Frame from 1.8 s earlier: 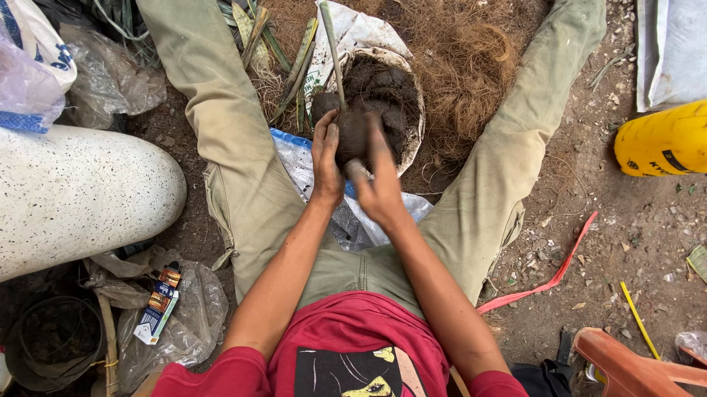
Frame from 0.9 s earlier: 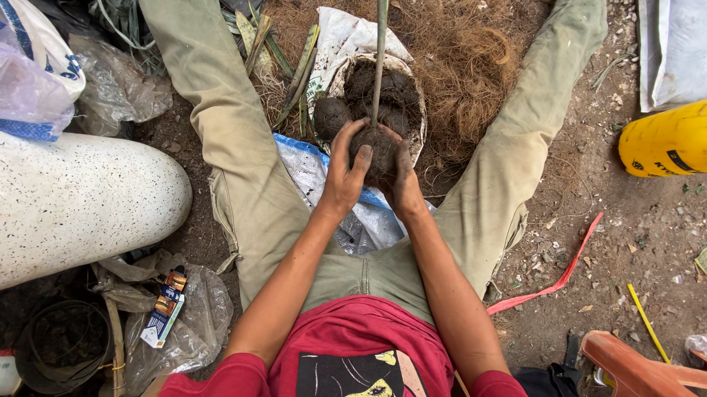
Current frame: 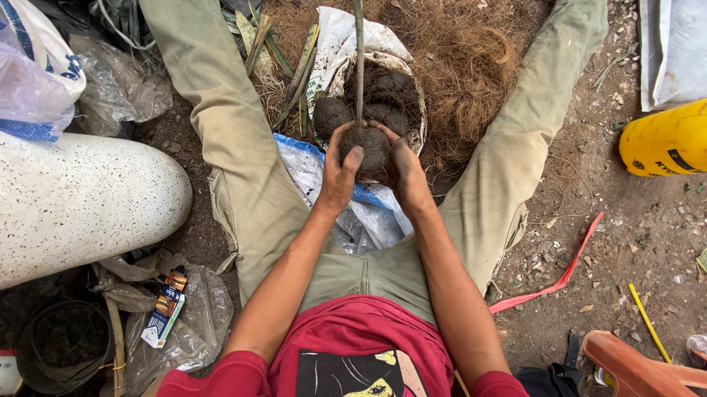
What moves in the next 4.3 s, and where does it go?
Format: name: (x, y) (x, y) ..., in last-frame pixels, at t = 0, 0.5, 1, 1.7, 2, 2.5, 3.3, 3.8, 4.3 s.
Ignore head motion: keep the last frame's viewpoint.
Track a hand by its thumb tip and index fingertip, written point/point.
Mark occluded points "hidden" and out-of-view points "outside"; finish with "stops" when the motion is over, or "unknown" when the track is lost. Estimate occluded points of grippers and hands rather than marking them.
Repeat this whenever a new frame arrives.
soil ball with plant stem: (366, 151) (364, 155) (367, 157) (371, 161) (373, 162) (375, 157) (378, 157) (383, 163) (392, 160)
left hand: (359, 148)/(358, 125) (353, 150)/(359, 128) (361, 156)/(361, 131) (375, 169)/(370, 135) (376, 161)/(372, 137) (364, 163)/(365, 128) (360, 151)/(359, 122) (387, 176)/(367, 130) (389, 136)/(396, 128)
right hand: (401, 142)/(377, 132) (386, 140)/(376, 133) (396, 141)/(379, 139) (398, 142)/(383, 145) (396, 137)/(380, 139) (374, 153)/(376, 139) (408, 142)/(381, 133) (420, 141)/(382, 135) (416, 135)/(389, 127)

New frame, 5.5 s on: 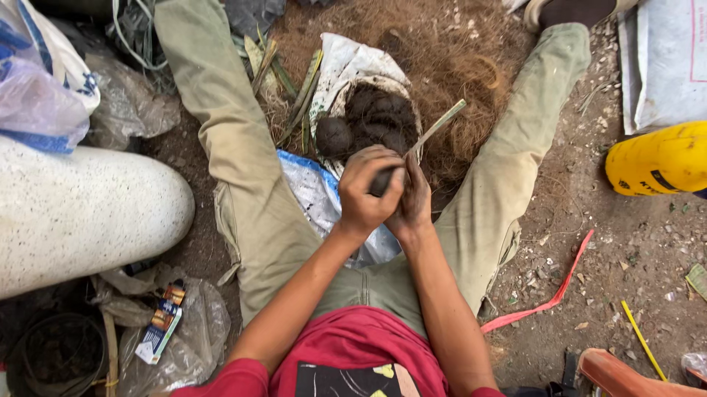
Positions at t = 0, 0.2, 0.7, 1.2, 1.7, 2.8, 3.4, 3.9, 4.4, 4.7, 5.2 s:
soil ball with plant stem: (387, 180) (395, 177) (388, 177) (396, 185) (395, 183) (396, 187) (403, 179) (401, 178) (399, 181) (399, 178) (390, 191)
left hand: (400, 168)/(398, 158) (414, 192)/(375, 154) (394, 155)/(394, 151) (413, 180)/(415, 172) (382, 167)/(395, 154) (415, 181)/(412, 173) (417, 197)/(412, 171) (413, 198)/(409, 174) (406, 202)/(411, 169) (406, 199)/(412, 168) (408, 183)/(410, 172)
right hand: (415, 158)/(394, 153) (425, 157)/(400, 152) (412, 152)/(401, 150) (416, 163)/(401, 156) (411, 160)/(402, 158) (421, 163)/(400, 155) (433, 158)/(405, 152) (428, 156)/(402, 152) (424, 160)/(408, 154) (424, 157)/(409, 154) (410, 163)/(394, 162)

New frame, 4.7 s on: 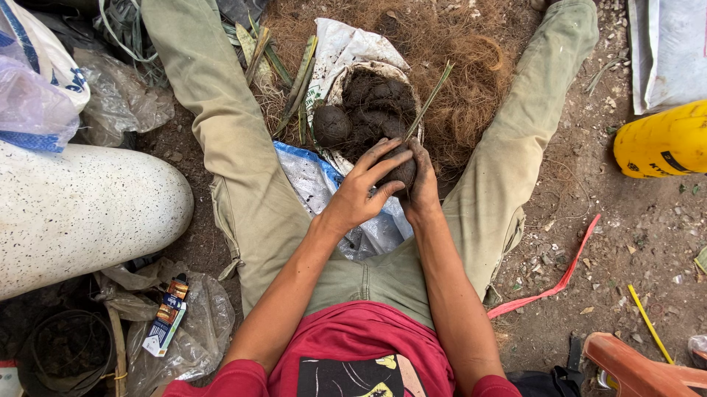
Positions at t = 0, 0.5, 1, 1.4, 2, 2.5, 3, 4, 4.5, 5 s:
soil ball with plant stem: (395, 169) (387, 182) (397, 182) (383, 163) (361, 163) (362, 162) (362, 163) (360, 161) (373, 160) (395, 136)
clump of brown coconut fiber: (467, 90) (467, 90) (467, 90) (467, 90) (467, 102) (464, 110) (481, 97) (462, 88) (523, 93) (410, 114)
left hand: (402, 190)/(408, 158) (404, 174)/(406, 162) (415, 180)/(413, 170) (398, 170)/(378, 133) (349, 147)/(357, 134) (349, 148)/(359, 134) (349, 149)/(361, 134) (346, 144)/(358, 128) (359, 148)/(371, 130) (380, 127)/(400, 110)
right hand: (421, 146)/(406, 143) (407, 152)/(390, 151) (420, 156)/(401, 147) (414, 156)/(403, 140) (459, 101)/(477, 69) (496, 109)/(507, 89) (539, 84)/(549, 64) (457, 123)/(467, 99) (568, 111)/(597, 87) (464, 173)/(462, 138)

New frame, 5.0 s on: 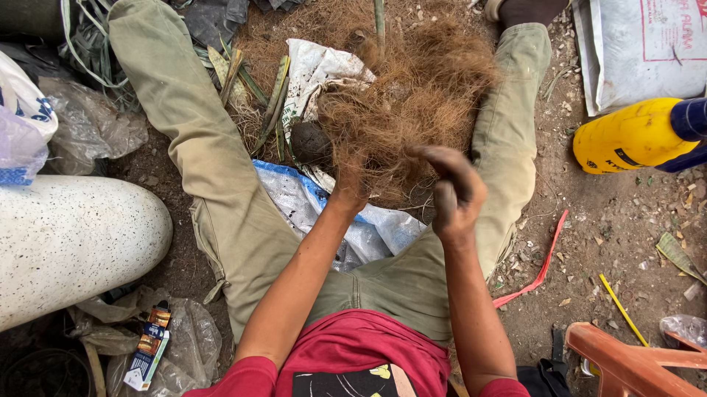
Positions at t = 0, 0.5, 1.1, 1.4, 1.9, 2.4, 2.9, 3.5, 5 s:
soil ball with plant stem: (373, 149) (375, 150) (369, 170) (378, 163) (395, 165) (349, 172) (359, 167) (377, 174) (350, 169)
clump of brown coconut fiber: (387, 130) (379, 135) (366, 166) (375, 159) (396, 149) (346, 165) (358, 163) (376, 171) (348, 166)
left hand: (358, 141)/(377, 124) (365, 154)/(366, 130) (344, 137)/(372, 128) (339, 152)/(370, 121) (319, 151)/(324, 121) (301, 162)/(324, 143) (360, 168)/(359, 150) (366, 178)/(324, 131) (334, 160)/(334, 149)
right hand: (442, 184)/(437, 149) (393, 156)/(414, 113) (408, 201)/(418, 134) (377, 179)/(416, 115) (414, 166)/(408, 140) (382, 159)/(371, 136) (382, 164)/(369, 137) (407, 156)/(398, 140) (341, 186)/(363, 146)

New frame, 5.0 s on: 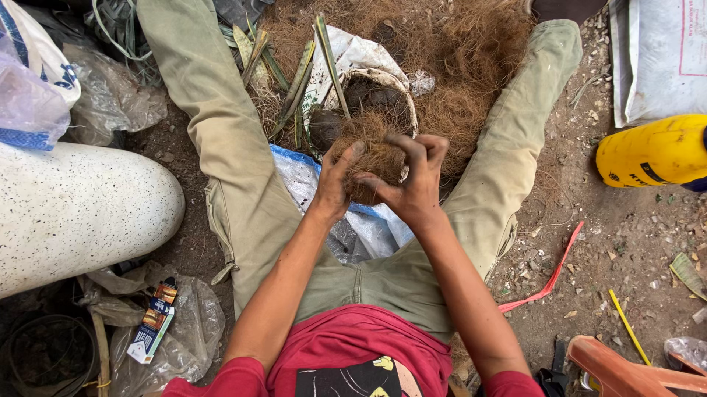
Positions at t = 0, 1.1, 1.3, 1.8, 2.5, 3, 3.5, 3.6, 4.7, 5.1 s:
soil ball with plant stem: (369, 163) (373, 169) (376, 166) (357, 158) (366, 166) (382, 169) (390, 174) (397, 181) (451, 181) (454, 137)
clump of brown coconut fiber: (369, 160) (373, 167) (376, 164) (358, 158) (367, 165) (382, 168) (390, 174) (397, 181) (451, 181) (454, 137)
left hand: (354, 152)/(354, 141) (361, 158)/(361, 130) (369, 170)/(372, 132) (335, 141)/(356, 131) (353, 157)/(373, 146) (401, 195)/(375, 129) (414, 196)/(380, 130) (417, 208)/(390, 137) (463, 213)/(423, 78) (469, 130)/(448, 69)
right hand: (359, 179)/(387, 141) (407, 154)/(393, 158) (412, 145)/(408, 155) (415, 133)/(399, 127) (427, 134)/(427, 116) (380, 177)/(398, 148) (413, 155)/(408, 148) (418, 160)/(418, 146) (486, 140)/(446, 102) (494, 122)/(463, 101)

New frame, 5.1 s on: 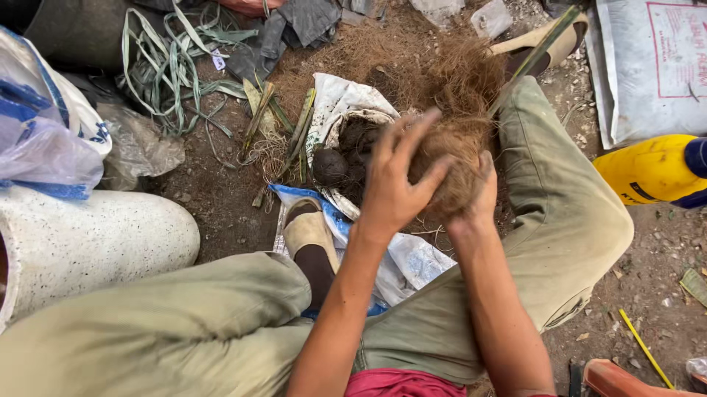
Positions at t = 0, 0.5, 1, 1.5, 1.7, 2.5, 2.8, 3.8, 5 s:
soil ball with plant stem: (446, 168) (418, 146) (444, 143) (412, 146) (413, 136) (442, 122) (414, 130) (419, 144) (420, 151)
clump of brown coconut fiber: (446, 168) (418, 146) (444, 143) (412, 146) (413, 136) (442, 122) (414, 130) (419, 144) (420, 151)
left hand: (458, 164)/(433, 111) (403, 135)/(401, 103) (407, 151)/(421, 100) (387, 113)/(408, 110) (370, 111)/(395, 98) (434, 125)/(424, 71) (404, 106)/(405, 104) (395, 110)/(402, 111) (398, 114)/(402, 113)
right hand: (482, 150)/(452, 132) (447, 125)/(440, 96) (500, 125)/(470, 113) (434, 124)/(421, 112) (452, 106)/(438, 97) (478, 106)/(460, 95) (443, 113)/(431, 105) (453, 113)/(429, 112) (453, 113)/(425, 116)

